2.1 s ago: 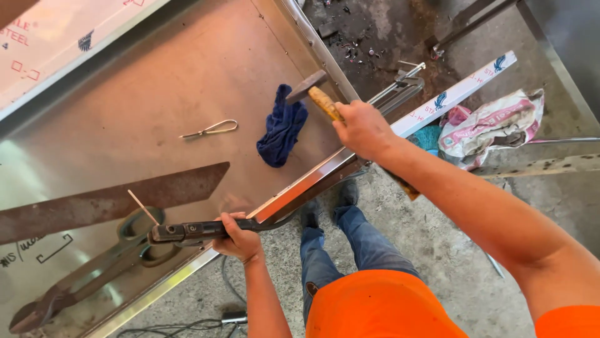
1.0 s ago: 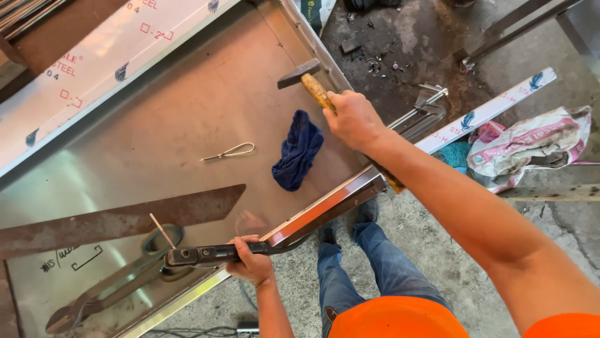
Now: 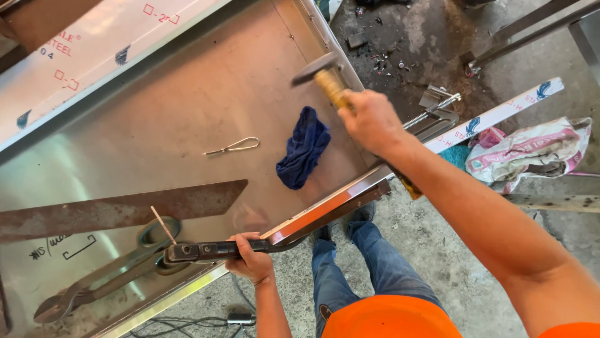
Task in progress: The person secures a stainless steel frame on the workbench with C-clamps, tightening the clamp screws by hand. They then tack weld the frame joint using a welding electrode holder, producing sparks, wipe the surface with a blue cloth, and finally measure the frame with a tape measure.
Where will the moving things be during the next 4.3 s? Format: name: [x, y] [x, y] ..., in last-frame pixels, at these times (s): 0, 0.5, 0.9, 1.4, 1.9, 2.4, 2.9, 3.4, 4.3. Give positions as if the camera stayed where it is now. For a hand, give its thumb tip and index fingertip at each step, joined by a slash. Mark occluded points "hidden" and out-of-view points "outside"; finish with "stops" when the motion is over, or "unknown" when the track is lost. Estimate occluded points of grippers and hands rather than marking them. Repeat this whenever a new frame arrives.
hammer with yellow wooden handle: [337, 95] [323, 79] [321, 65] [316, 65] [301, 48] [291, 24] [329, 127] [386, 136] [333, 138]
right hand: [337, 116]/[340, 99] [322, 94]/[324, 78] [318, 77]/[321, 62] [317, 75]/[320, 63] [302, 54]/[307, 47] [288, 35]/[297, 29] [329, 136]/[331, 112] [416, 141]/[393, 124] [330, 152]/[369, 118]

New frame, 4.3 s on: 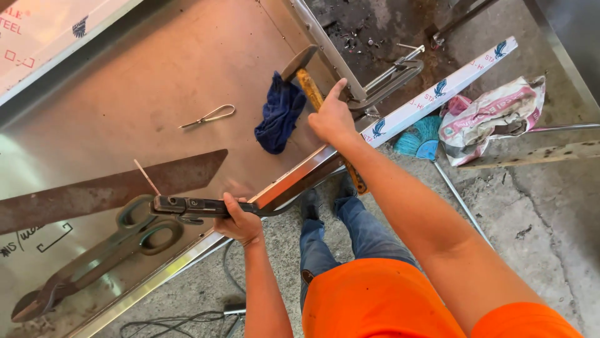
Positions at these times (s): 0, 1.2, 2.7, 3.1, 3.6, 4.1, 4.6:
hammer with yellow wooden handle: [317, 101] [367, 156] [289, 170] stops
black welding electrode holder: [200, 207] [203, 205] hidden hidden [188, 209] stops
dark metal C-clamp: [386, 84] [386, 84] [386, 84] [386, 84] [389, 101] [376, 111] [381, 114]
right hand: [315, 115]/[350, 80] [367, 169]/[374, 155] [386, 65]/[392, 61] [371, 67]/[373, 69] [417, 67]/[410, 48] [407, 74]/[401, 74] [412, 48]/[416, 51]

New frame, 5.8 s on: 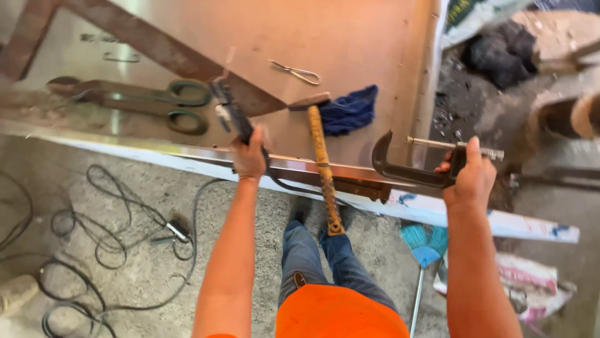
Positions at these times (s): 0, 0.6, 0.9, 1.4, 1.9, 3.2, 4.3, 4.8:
black welding electrode holder: [234, 115] [273, 110] [302, 192] [453, 195] [435, 180] hidden hidden hidden
dark metal C-clamp: [420, 169] [386, 149] stops
left hand: [261, 128]/[264, 142] [286, 131]/[283, 142] [295, 218]/[295, 213] [223, 203]/[216, 202] [211, 240]/[211, 249] [217, 284]/[223, 290] [133, 232]/[141, 243] [76, 165]/[84, 171]
right hand: [478, 142]/[464, 150] [349, 179]/[355, 170] [281, 206]/[299, 202] [430, 202]/[446, 206] [417, 184]/[436, 186] unknown

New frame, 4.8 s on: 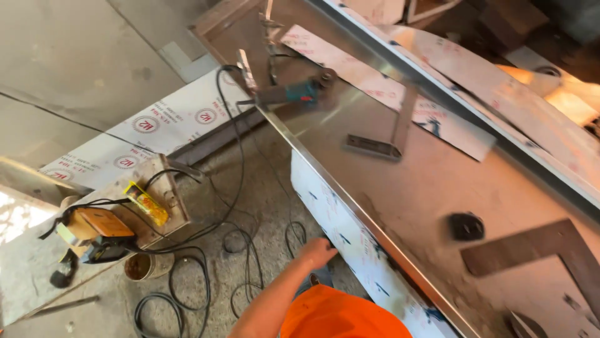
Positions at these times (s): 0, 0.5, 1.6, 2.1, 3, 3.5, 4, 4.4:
black tape measure with yellow blade: [465, 226] [465, 226] [465, 226] [465, 226] [441, 241] [398, 269] [381, 287] [365, 321]
left hand: [334, 247]/[326, 249] [318, 249]/[308, 251] [316, 198]/[309, 200] [328, 154]/[319, 157] [369, 190]/[361, 192] [389, 254]/[384, 257] [376, 264]/[374, 270] [364, 301]/[359, 300]

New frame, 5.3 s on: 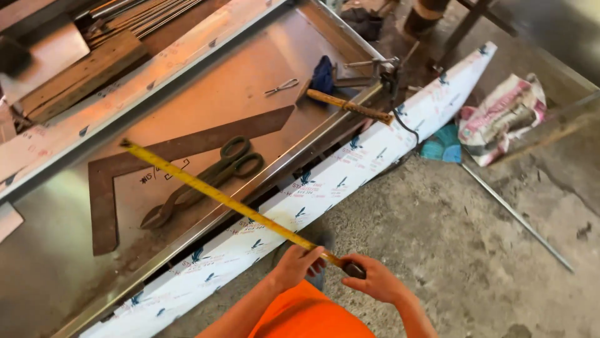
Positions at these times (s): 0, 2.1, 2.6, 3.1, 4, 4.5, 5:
black tape measure with yellow blade: [352, 269] [234, 111] [198, 131] [273, 45] [227, 80] hidden hidden
left hand: [319, 249]/[324, 260] [179, 146]/[187, 143] [82, 203]/[100, 198] [100, 195]/[105, 187] [163, 143]/[167, 140] [212, 135]/[217, 140] [227, 152]/[238, 164]

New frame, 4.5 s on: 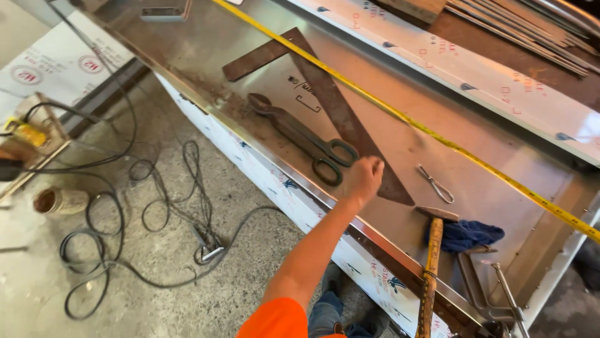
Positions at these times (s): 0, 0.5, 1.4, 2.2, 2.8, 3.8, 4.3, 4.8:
black tape measure with yellow blade: hidden hidden outside outside [587, 201] [577, 195] [568, 197] hidden
left hand: [382, 161]/[378, 166] [366, 180]/[355, 193] [366, 181]/[358, 188] [364, 182]/[356, 189] [363, 180]/[356, 187] [365, 176]/[359, 183] [362, 178]/[356, 189] [368, 177]/[358, 189]

